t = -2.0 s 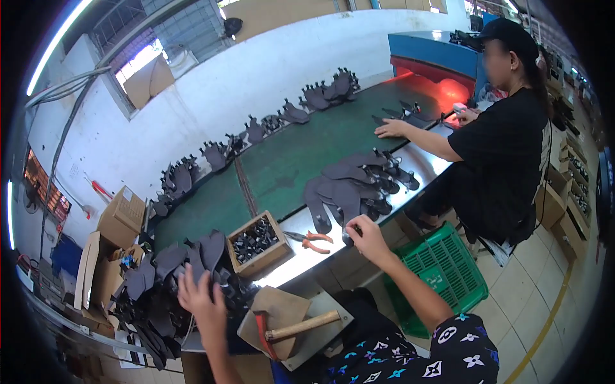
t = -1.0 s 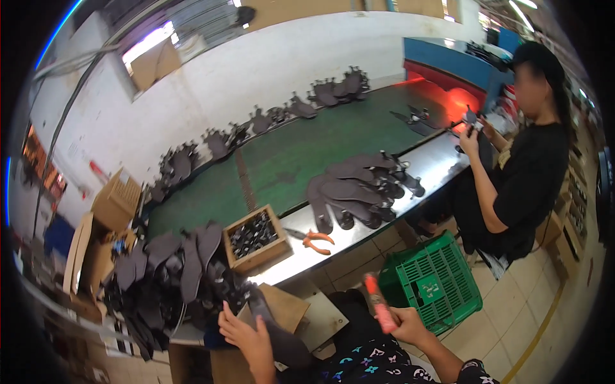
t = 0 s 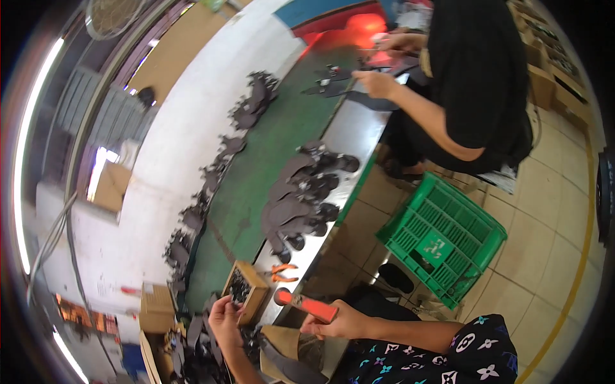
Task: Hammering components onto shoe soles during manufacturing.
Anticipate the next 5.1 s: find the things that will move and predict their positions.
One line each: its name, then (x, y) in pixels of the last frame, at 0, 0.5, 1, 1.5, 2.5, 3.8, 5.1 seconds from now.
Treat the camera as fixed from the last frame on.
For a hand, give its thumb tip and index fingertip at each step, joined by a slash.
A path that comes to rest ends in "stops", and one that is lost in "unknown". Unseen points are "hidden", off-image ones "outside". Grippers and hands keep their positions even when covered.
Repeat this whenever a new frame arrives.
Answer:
red-headed hammer with wooden handle: (312, 307) (299, 323) (297, 331) (260, 311) (274, 345) (255, 333) (287, 353)
black high-heeled shoe sole: (288, 363) (288, 363) (288, 363) (302, 352) (311, 355) (300, 365) (221, 356)
small black heel tip: (235, 304) (258, 362) (269, 378) (260, 335) hidden hidden hidden
left hand: (227, 304)/(228, 299) (264, 367)/(238, 370) (266, 380)/(258, 378) (268, 333)/(259, 329) (277, 347)/(267, 342) (284, 356)/(276, 348) (217, 351)/(214, 343)
right hand: (304, 332)/(303, 328) (265, 368)/(266, 365) (277, 381)/(269, 374) (262, 333)/(259, 327) (273, 347)/(266, 346) (266, 353)/(255, 344) (324, 278)/(326, 282)

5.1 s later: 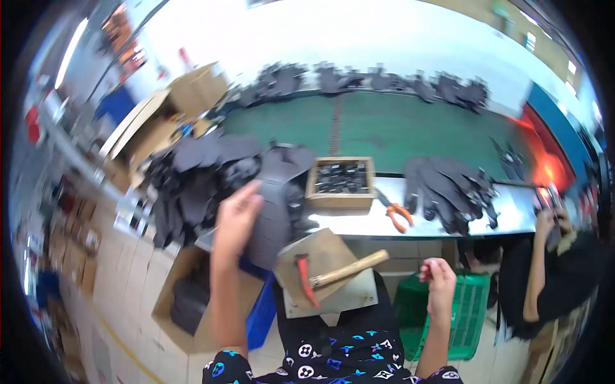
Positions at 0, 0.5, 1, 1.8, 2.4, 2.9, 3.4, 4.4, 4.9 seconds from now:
red-headed hammer with wooden handle: (329, 276) (329, 276) (329, 276) (329, 276) (316, 280) (451, 298) (427, 296) (430, 238) (385, 253)
black high-heeled shoe sole: (272, 213) (261, 186) stops
black high-heeled shoe sole: hidden (429, 188) (388, 162) (350, 205) (301, 275) (327, 293) stops
black shoe sole with white heel patch: (412, 185) (412, 185) (392, 194) (382, 174) stops
small black heel tip: hidden hidden hidden hidden hidden hidden hidden (356, 261) (342, 276)
left hand: (261, 199)/(261, 187) (262, 195)/(253, 185) (334, 221)/(318, 176) (333, 228)/(318, 218) (271, 302)/(273, 287) (299, 283)/(288, 296) (337, 184)/(334, 177) (346, 264)/(350, 261) (328, 281)/(324, 275)
right hand: (433, 261)/(426, 262) (427, 202)/(435, 198) (371, 146)/(363, 151) (424, 245)/(421, 245) (344, 282)/(348, 268) (426, 312)/(425, 314) (415, 300)/(411, 299) (378, 261)/(376, 244) (345, 285)/(343, 273)

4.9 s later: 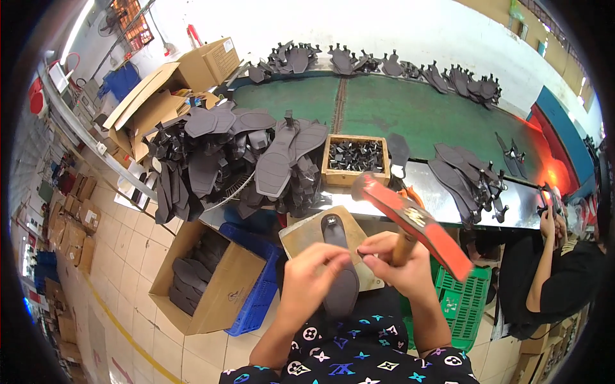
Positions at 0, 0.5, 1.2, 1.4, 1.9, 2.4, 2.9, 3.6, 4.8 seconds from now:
red-headed hammer with wooden handle: (409, 230) (345, 198) (374, 205) (353, 223) (383, 223) (362, 230) (343, 223) (333, 253) (333, 253)
black high-heeled shoe sole: (339, 269) (341, 270) (342, 269) (341, 274) (340, 272) (345, 270) (353, 307) (357, 366) (486, 175)
small black heel tip: (363, 253) (329, 221) (336, 220) (335, 221) (331, 223) (338, 217) (349, 280) (366, 325) hidden
left hand: (347, 258)/(343, 252) (336, 226)/(331, 214) (339, 227)/(337, 218) (337, 227)/(337, 217) (338, 245)/(302, 201) (337, 246)/(326, 212) (342, 288)/(344, 274) (357, 340)/(375, 345) (277, 163)/(266, 138)
right hand: (365, 263)/(364, 250) (340, 221)/(338, 213) (365, 240)/(370, 218) (364, 252)/(364, 223) (379, 255)/(383, 224) (376, 252)/(379, 233) (358, 245)/(355, 220) (373, 331)/(351, 326) (488, 189)/(492, 182)

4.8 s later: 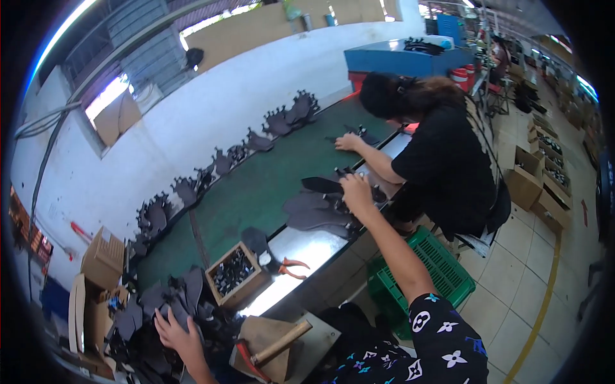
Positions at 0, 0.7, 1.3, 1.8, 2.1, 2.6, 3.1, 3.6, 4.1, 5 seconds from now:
red-headed hammer with wooden handle: (272, 350) (266, 347) (368, 303) (330, 326) (341, 329) (331, 354) (312, 312) (377, 293) (337, 279) (302, 308)
black high-heeled shoe sole: (178, 317) outside (262, 359) (265, 358) (266, 359) (270, 360) stops
small black heel tip: hidden hidden hidden hidden hidden hidden hidden hidden (234, 277) (284, 361)
left hand: (187, 323)/(167, 312) (248, 370)/(251, 364) (252, 348)/(249, 341) (269, 361)/(264, 352) (248, 353)/(234, 349) (245, 317)/(238, 315) (253, 341)/(224, 339) (237, 268)/(231, 264) (238, 281)/(229, 272) (292, 378)/(294, 375)
right hand: (343, 193)/(340, 186) (289, 352)/(269, 324) (368, 327)/(363, 319) (324, 356)/(315, 344) (321, 364)/(308, 343) (325, 361)/(318, 346) (308, 335)/(303, 312) (359, 313)/(356, 310) (322, 306)/(315, 290) (293, 363)/(284, 353)

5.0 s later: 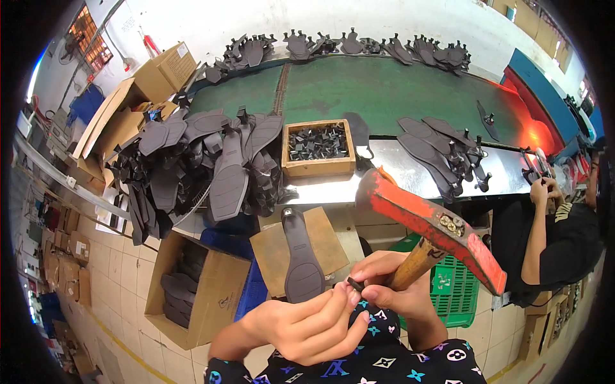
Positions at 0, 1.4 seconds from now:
red-headed hammer with wooden handle: (430, 240) (282, 223)
black high-heeled shoe sole: (301, 257) (309, 282)
left hand: (345, 309)/(357, 310) (297, 233)/(292, 225)
right hand: (363, 293)/(359, 274) (305, 235)/(299, 224)

